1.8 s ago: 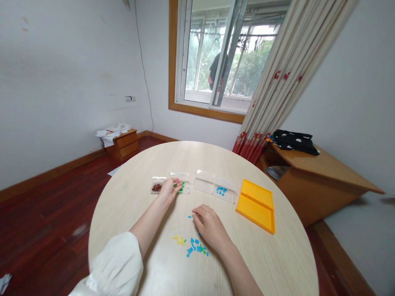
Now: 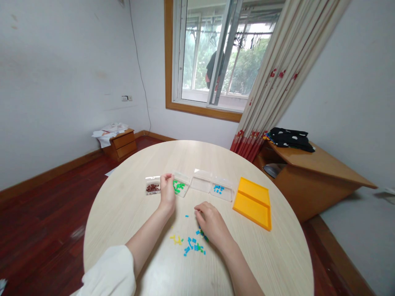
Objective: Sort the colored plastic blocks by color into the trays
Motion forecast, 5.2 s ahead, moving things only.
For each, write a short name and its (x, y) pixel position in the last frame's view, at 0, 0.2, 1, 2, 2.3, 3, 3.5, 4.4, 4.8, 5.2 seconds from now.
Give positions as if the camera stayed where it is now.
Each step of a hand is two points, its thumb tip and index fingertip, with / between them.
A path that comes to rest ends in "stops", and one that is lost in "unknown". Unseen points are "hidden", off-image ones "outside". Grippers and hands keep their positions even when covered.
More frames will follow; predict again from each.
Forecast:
small blue block: (186, 215) (186, 215) (186, 215) (186, 215) (186, 215) (186, 215) (186, 215) (180, 211) stops
left hand: (172, 177)/(172, 176) (178, 186)/(179, 185) (179, 190)/(181, 194) (164, 193)/(167, 190) (166, 189)/(169, 188) (169, 190)/(171, 190) (188, 217)/(190, 217) (179, 206)/(180, 201) (175, 197)/(183, 200) (175, 195)/(186, 201)
right hand: (197, 211)/(192, 212) (204, 210)/(198, 210) (202, 205)/(202, 193) (205, 201)/(208, 191) (206, 201)/(207, 191) (206, 202)/(203, 200) (207, 223)/(203, 225) (208, 221)/(202, 224) (205, 225)/(200, 231) (204, 225)/(200, 231)

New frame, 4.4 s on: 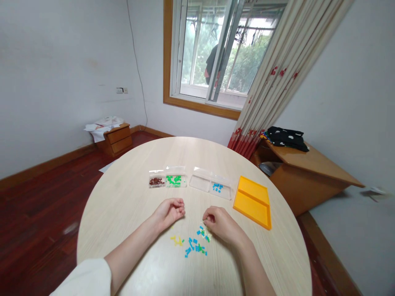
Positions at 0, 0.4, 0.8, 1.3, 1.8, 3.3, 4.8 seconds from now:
left hand: (180, 206)/(180, 200) (175, 196)/(183, 199) (175, 194)/(186, 201) (174, 194)/(185, 200) (175, 195)/(187, 202) (179, 200)/(190, 208) (174, 198)/(184, 201)
right hand: (209, 221)/(203, 224) (206, 225)/(201, 231) (205, 224)/(201, 231) (203, 220)/(199, 224) (200, 209)/(197, 211) (195, 211)/(191, 207) (195, 233)/(187, 234)

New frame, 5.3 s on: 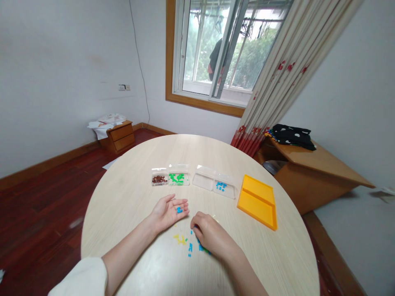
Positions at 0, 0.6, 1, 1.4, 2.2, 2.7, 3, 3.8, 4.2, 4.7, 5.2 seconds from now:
small blue block: hidden (195, 226) (195, 223) (195, 223) (194, 226) (197, 208) (183, 213) hidden hidden hidden hidden
small blue block: (191, 232) (191, 232) (191, 232) (191, 232) (191, 232) (191, 232) (191, 232) (191, 230) (192, 213) hidden hidden
left hand: (177, 196)/(187, 199) (177, 196)/(186, 200) (178, 195)/(188, 201) (180, 196)/(191, 204) (178, 199)/(178, 199) (179, 197)/(188, 201) (181, 199)/(187, 204) (178, 198)/(178, 201) (182, 200)/(191, 209) (178, 201)/(173, 202) (178, 201)/(172, 203)
right hand: (197, 227)/(191, 232) (198, 226)/(194, 225) (200, 222)/(196, 224) (198, 210)/(195, 212) (197, 224)/(194, 226) (200, 209)/(199, 213) (198, 208)/(193, 206) (194, 227)/(193, 230) (195, 212)/(192, 211) (198, 241)/(197, 240) (199, 231)/(195, 238)

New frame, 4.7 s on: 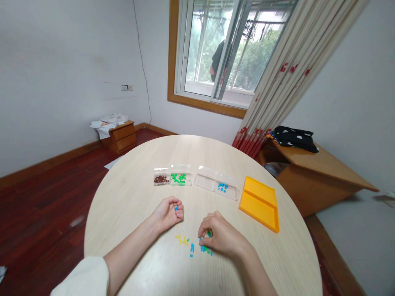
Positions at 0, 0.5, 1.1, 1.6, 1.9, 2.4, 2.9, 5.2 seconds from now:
left hand: (180, 201)/(175, 203) (180, 201)/(174, 203) (179, 201)/(173, 203) (180, 201)/(177, 202) (186, 202)/(193, 211) (181, 201)/(185, 202) (181, 201)/(185, 203) (215, 169)/(224, 172)
right hand: (200, 241)/(199, 240) (201, 232)/(197, 238) (203, 236)/(194, 237) (201, 231)/(195, 234) (198, 213)/(194, 213) (199, 226)/(196, 228) (198, 242)/(195, 243) (214, 226)/(208, 230)

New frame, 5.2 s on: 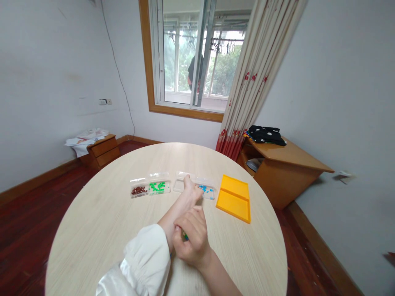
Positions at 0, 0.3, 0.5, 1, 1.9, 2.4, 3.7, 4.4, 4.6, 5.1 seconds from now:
small green block: hidden hidden hidden hidden (187, 231) (177, 216) (160, 222) (153, 215) (151, 215) (155, 217)
small green block: (165, 247) (165, 247) (165, 247) (165, 247) (165, 247) (165, 247) (165, 247) (165, 247) (165, 247) (166, 238)
left hand: (193, 172)/(201, 174) (193, 174)/(200, 175) (190, 177)/(195, 178) (164, 189)/(151, 199) (163, 206)/(155, 212) (162, 205)/(172, 213) (163, 208)/(171, 215) (157, 205)/(158, 205) (157, 206)/(158, 203) (157, 205)/(164, 206)
right hand: (180, 227)/(175, 232) (179, 227)/(174, 233) (186, 221)/(180, 226) (191, 219)/(184, 223) (193, 231)/(187, 233) (178, 218)/(175, 218) (181, 219)/(180, 222) (177, 231)/(172, 235) (172, 240)/(166, 244) (169, 234)/(166, 240)

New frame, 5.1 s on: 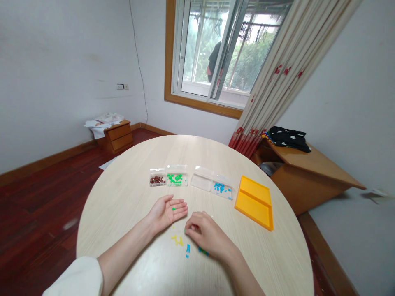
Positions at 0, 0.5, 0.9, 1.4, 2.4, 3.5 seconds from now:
small green block: (186, 232) (181, 213) (178, 211) (178, 209) stops
left hand: (176, 197)/(183, 199) (180, 201)/(188, 206) (178, 200)/(185, 203) (177, 200)/(183, 201) (176, 199)/(182, 200) (176, 200)/(179, 198)
right hand: (189, 228)/(186, 233) (197, 226)/(193, 228) (204, 256)/(199, 246) (202, 239)/(194, 244) (199, 224)/(193, 227) (200, 234)/(192, 234)

